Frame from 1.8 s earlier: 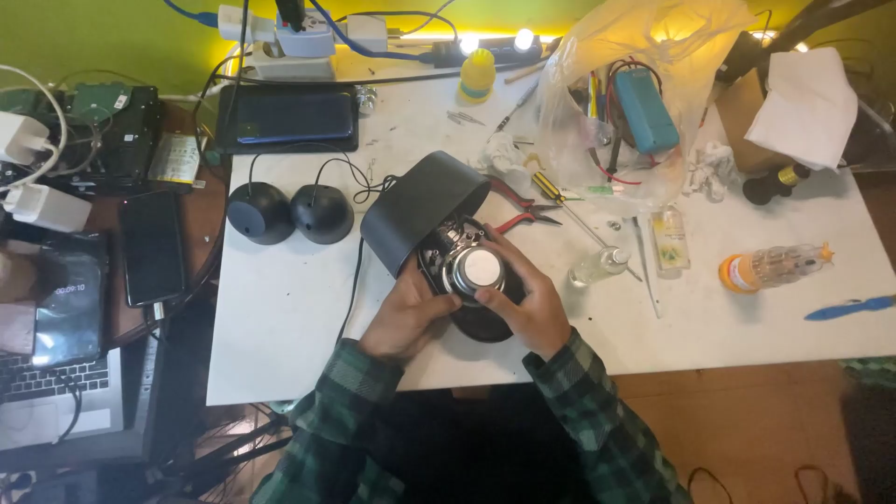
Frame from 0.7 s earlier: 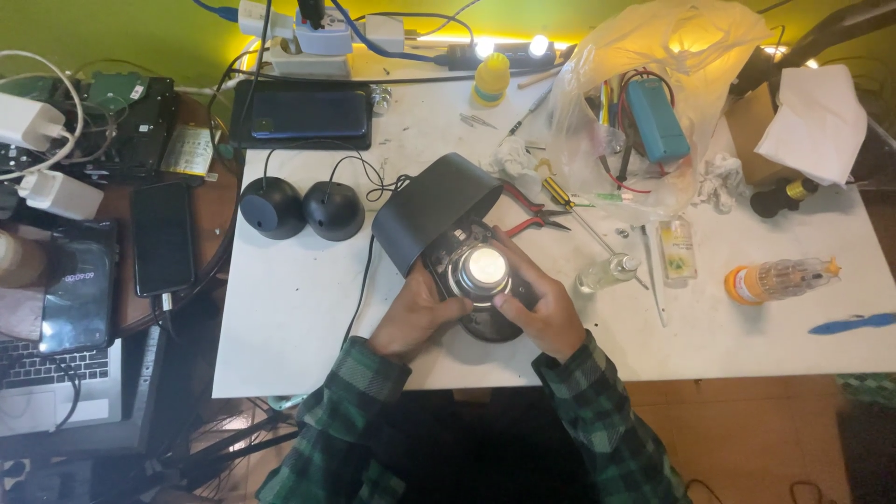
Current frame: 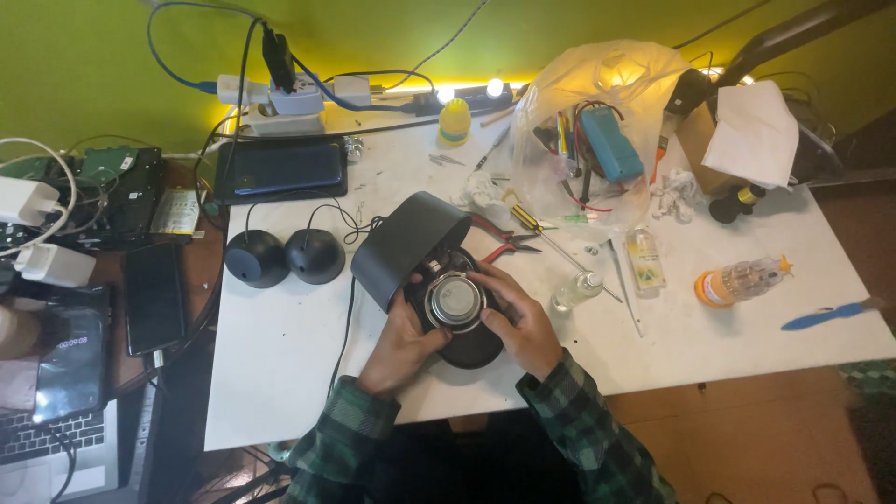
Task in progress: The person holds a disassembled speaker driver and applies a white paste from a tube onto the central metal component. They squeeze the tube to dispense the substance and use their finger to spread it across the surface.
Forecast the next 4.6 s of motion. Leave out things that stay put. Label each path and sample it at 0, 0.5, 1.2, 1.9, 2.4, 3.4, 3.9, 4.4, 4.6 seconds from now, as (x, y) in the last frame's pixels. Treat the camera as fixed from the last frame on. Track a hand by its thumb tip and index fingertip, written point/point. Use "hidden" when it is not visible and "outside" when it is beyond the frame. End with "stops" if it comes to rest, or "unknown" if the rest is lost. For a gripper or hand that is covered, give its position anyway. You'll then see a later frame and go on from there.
round silver speaker driver: (456, 301) (463, 299) (463, 302) (461, 301) (462, 302) (459, 307) (461, 304) (470, 317) (473, 320)
left hand: (453, 337)/(435, 275) (458, 337)/(439, 289) (468, 339)/(463, 270) (466, 338)/(461, 270) (467, 340)/(453, 268) (469, 339)/(460, 275) (463, 338)/(457, 272) (427, 315)/(423, 293) (437, 312)/(430, 288)
right hand: (482, 315)/(471, 275) (468, 328)/(475, 273) (454, 334)/(470, 269) (545, 282)/(475, 272) (531, 278)/(480, 272) (487, 301)/(482, 269) (498, 284)/(485, 267) (491, 278)/(476, 278) (490, 280)/(475, 278)

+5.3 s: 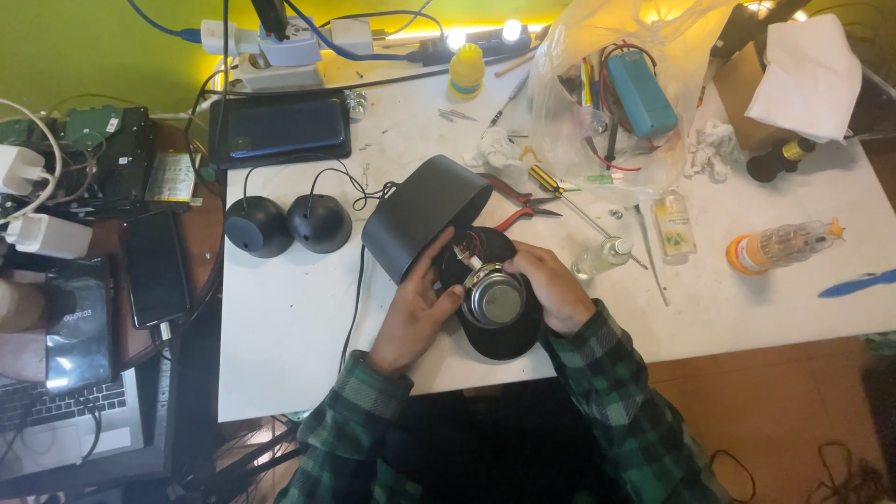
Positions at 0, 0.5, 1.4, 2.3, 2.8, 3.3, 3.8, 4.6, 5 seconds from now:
round silver speaker driver: (494, 297) (495, 301) (489, 282) (484, 281) (487, 282) (485, 285) (491, 295) stops
left hand: (465, 294)/(453, 228) (468, 302)/(453, 237) (470, 297)/(440, 235) (474, 307)/(436, 243) (480, 297)/(441, 240) (465, 312)/(430, 252) (474, 320)/(453, 283) (543, 213)/(541, 192) (497, 204)/(509, 204)
right hand: (504, 260)/(484, 256) (501, 266)/(488, 266) (486, 316)/(503, 246) (491, 310)/(486, 254) (490, 310)/(487, 254) (479, 307)/(489, 255) (514, 303)/(527, 255) (519, 112)/(540, 110) (579, 86)/(600, 106)

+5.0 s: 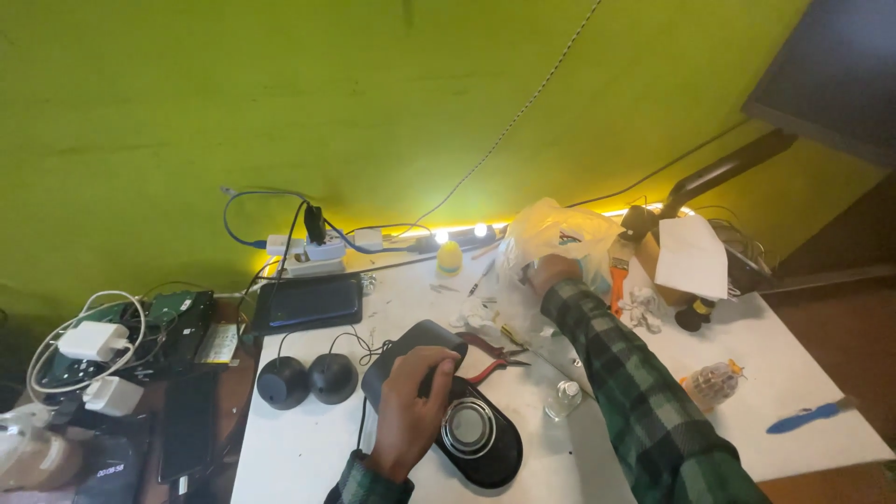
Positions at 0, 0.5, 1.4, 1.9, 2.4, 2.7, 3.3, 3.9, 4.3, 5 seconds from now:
silver paste tube: hidden (543, 300) (506, 414) (518, 422) (534, 433) (529, 438) (525, 428) stops
small white tube cap: hidden (535, 342) (461, 430) (472, 441) (427, 423) (427, 429) (417, 439) (410, 450) hidden hidden
left hand: (447, 363)/(457, 363) (503, 382)/(496, 354) (459, 424)/(466, 422) (465, 438)/(475, 433) (425, 429)/(430, 413) (424, 433)/(429, 421) (415, 444)/(417, 436) (410, 457)/(408, 450) (444, 457)/(425, 435) (433, 443)/(408, 416)
right hand: (520, 269)/(539, 281) (539, 302)/(534, 310) (483, 423)/(477, 409) (507, 431)/(501, 419) (520, 436)/(521, 426) (511, 437)/(513, 428) (506, 428)/(511, 421) stops

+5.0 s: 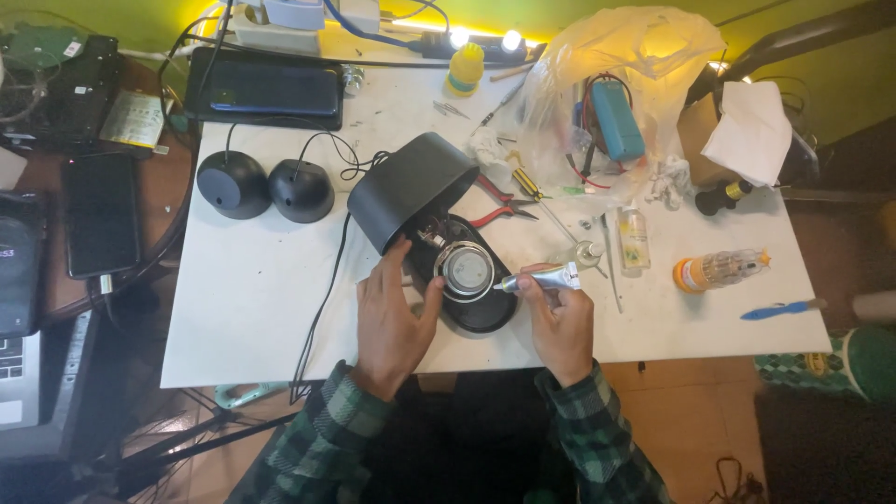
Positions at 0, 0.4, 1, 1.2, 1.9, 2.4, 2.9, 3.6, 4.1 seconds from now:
left hand: (436, 280)/(411, 246) (469, 322)/(423, 240) (463, 334)/(430, 238) stops

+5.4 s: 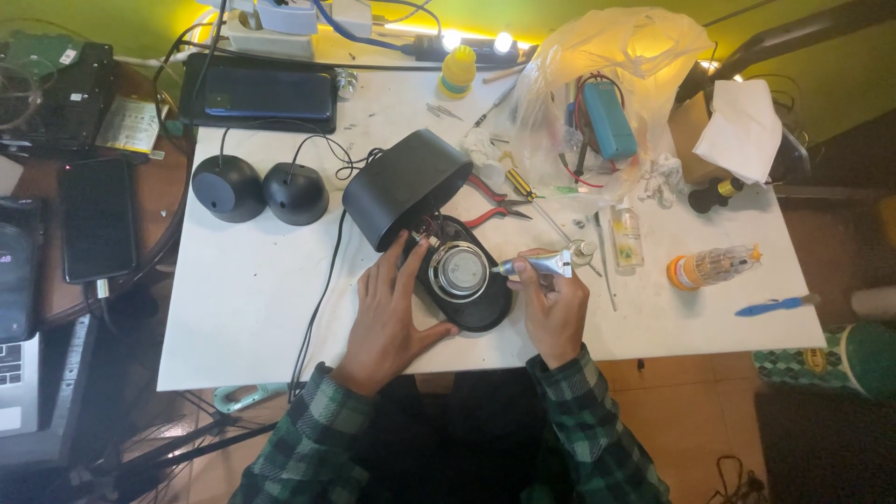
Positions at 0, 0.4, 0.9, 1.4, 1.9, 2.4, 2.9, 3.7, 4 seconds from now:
left hand: (457, 331)/(426, 240) (457, 331)/(427, 241) (458, 332)/(430, 240) (460, 331)/(430, 265) (462, 330)/(432, 259) stops

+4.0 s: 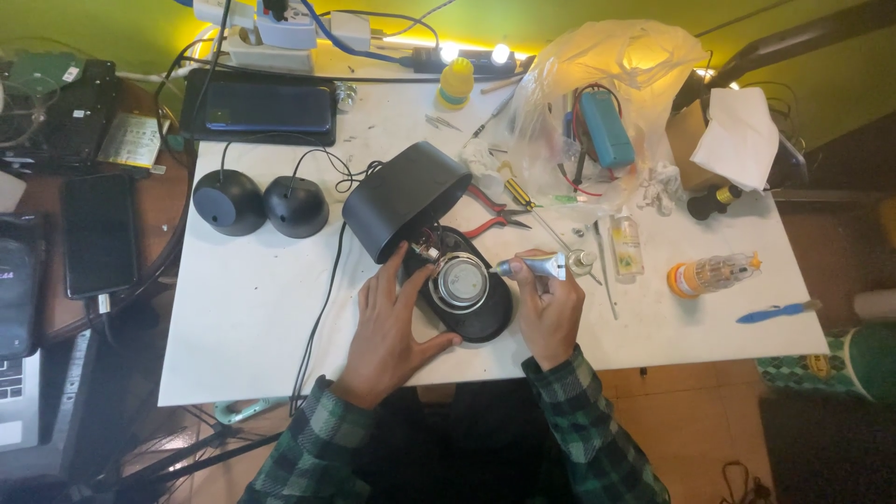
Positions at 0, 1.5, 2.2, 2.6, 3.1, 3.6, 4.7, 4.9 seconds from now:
silver paste tube: (533, 266) (537, 268) (533, 267) (534, 270) (535, 283) (533, 292) stops
right hand: (518, 259)/(520, 255) (521, 260)/(524, 256) (517, 260)/(520, 256) (519, 263)/(522, 261) (517, 276)/(522, 270) (513, 284)/(518, 281) (510, 292)/(510, 289) (511, 291)/(512, 287)

